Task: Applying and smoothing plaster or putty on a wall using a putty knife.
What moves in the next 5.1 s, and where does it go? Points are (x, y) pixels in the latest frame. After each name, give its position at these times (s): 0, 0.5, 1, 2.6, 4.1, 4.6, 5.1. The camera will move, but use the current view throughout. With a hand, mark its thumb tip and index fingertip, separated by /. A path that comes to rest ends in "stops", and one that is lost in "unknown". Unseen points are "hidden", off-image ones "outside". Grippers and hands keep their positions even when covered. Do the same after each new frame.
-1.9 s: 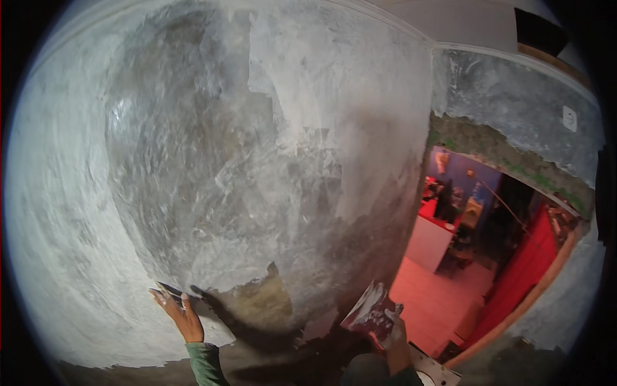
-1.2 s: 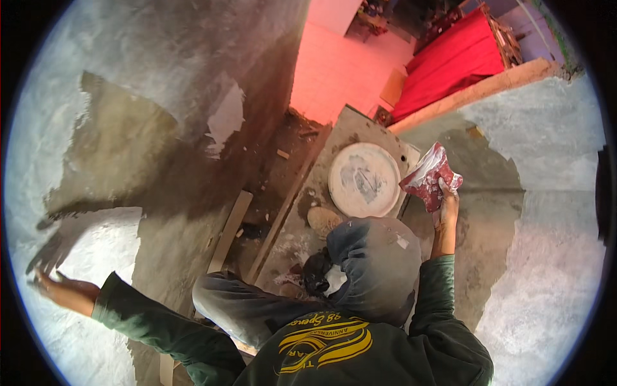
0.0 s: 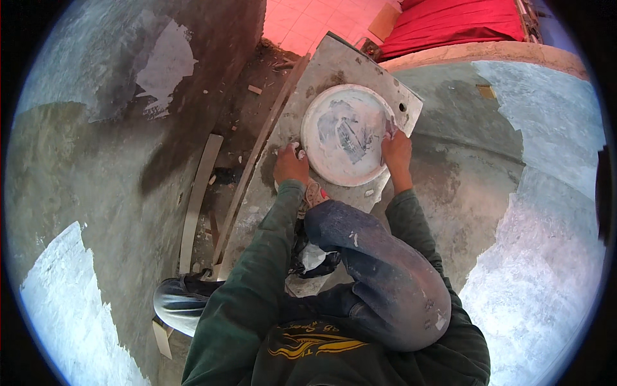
wide red putty knife: (390, 129) (338, 133) (379, 147) (343, 160) (404, 168) (416, 162) (417, 158)
round white bucket lid: (349, 135) (347, 135) (349, 133) (348, 135) (395, 139) (412, 146) (373, 134)
small metal scraper: (297, 151) (299, 153) (239, 165) (298, 152) (360, 161) (373, 178) (264, 161)
left hand: (303, 152)/(294, 144) (304, 156)/(299, 148) (243, 167)/(239, 154) (300, 154)/(296, 144) (373, 160)/(363, 152) (382, 179)/(379, 166) (326, 148)/(323, 144)
right hand: (386, 135)/(390, 128) (350, 155)/(346, 143) (390, 146)/(390, 140) (351, 169)/(339, 165) (411, 165)/(407, 159) (427, 161)/(422, 150) (426, 166)/(422, 156)

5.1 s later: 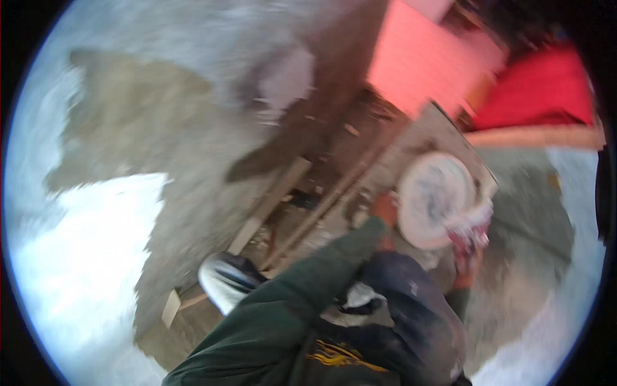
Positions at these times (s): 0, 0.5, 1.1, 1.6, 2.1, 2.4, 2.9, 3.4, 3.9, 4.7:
wide red putty knife: (469, 230) (484, 182) (261, 93) (219, 113) (224, 151) (250, 141) hidden (73, 195) (20, 221) (85, 168)
round white bucket lid: (437, 200) (418, 195) stops
small metal scraper: (345, 198) (259, 159) hidden hidden hidden hidden (209, 253) hidden hidden hidden
left hand: (394, 203)/(393, 199) (266, 168)/(259, 153) unknown
right hand: (475, 239)/(474, 229) (496, 188)/(490, 169) (284, 84)/(276, 75) (211, 121)/(221, 106) (225, 167)/(227, 152) (255, 150)/(266, 135) unknown

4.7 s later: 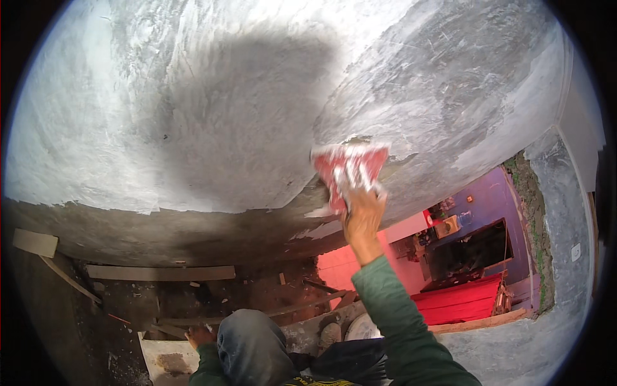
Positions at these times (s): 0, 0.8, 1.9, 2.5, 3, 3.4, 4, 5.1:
wide red putty knife: (349, 169) (332, 229) (346, 217) (409, 171) (465, 151) (430, 193) (363, 183) (334, 213)
small metal scraper: hidden (207, 290) (234, 222) (238, 220) (236, 216) (235, 219) (232, 221) (241, 220)
left hand: (211, 329)/(200, 324) (185, 288)/(205, 274) (220, 220)/(223, 219) (222, 218)/(227, 220) (223, 210)/(233, 208) (218, 216)/(231, 212) (219, 217)/(227, 214) (220, 215)/(232, 219)
right hand: (353, 206)/(347, 178) (326, 240)/(327, 227) (355, 214)/(355, 209) (421, 163)/(419, 159) (479, 161)/(479, 153) (436, 206)/(438, 196) (361, 209)/(364, 191) (340, 210)/(341, 203)

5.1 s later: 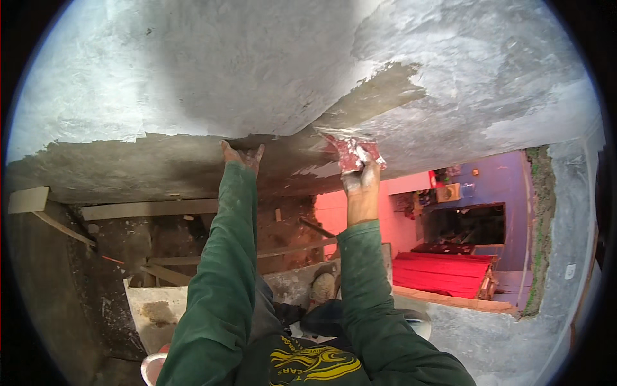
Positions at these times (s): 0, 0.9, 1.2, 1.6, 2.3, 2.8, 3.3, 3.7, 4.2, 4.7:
wide red putty knife: (353, 151) (488, 113) (379, 89) (412, 148) (413, 152) (447, 103) (331, 118) (371, 79) (396, 152) (421, 104)
right hand: (361, 149)/(362, 141) (481, 133)/(491, 116) (370, 135)/(379, 97) (402, 165)/(414, 149) (416, 165)/(419, 159) (435, 120)/(444, 107) (320, 146)/(330, 115) (356, 123)/(363, 87) (391, 165)/(397, 154) (405, 116)/(423, 99)

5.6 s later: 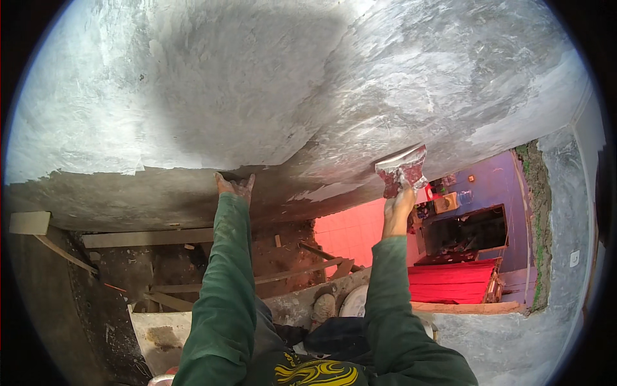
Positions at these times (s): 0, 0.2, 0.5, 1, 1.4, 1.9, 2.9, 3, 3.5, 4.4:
wide red putty knife: (402, 168) (398, 162) (324, 144) (302, 178) (328, 170) (327, 204) (318, 143) (281, 137) (315, 189) (286, 181)
right hand: (400, 178)/(400, 171) (394, 168)/(396, 160) (316, 169)/(325, 149) (303, 199)/(308, 180) (312, 175)/(329, 166) (334, 203)/(335, 196) (301, 159)/(317, 142) (259, 163)/(277, 136) (310, 208)/(314, 199) (275, 183)/(288, 168)

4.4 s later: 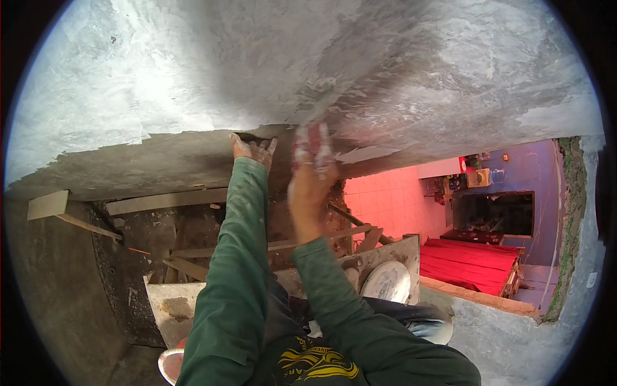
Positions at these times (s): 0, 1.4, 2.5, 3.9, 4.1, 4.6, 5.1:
wide red putty knife: (312, 145) (345, 157) (309, 156) (384, 155) (348, 167) (480, 128) (549, 87)
small metal scraper: (254, 139) (259, 138) (254, 140) (237, 140) (238, 140) (242, 140) (248, 139)
right hand: (299, 147)/(315, 128) (348, 161)/(353, 153) (317, 166)/(318, 156) (387, 172)/(393, 159) (356, 172)/(357, 164) (490, 135)/(488, 125) (543, 124)/(549, 107)

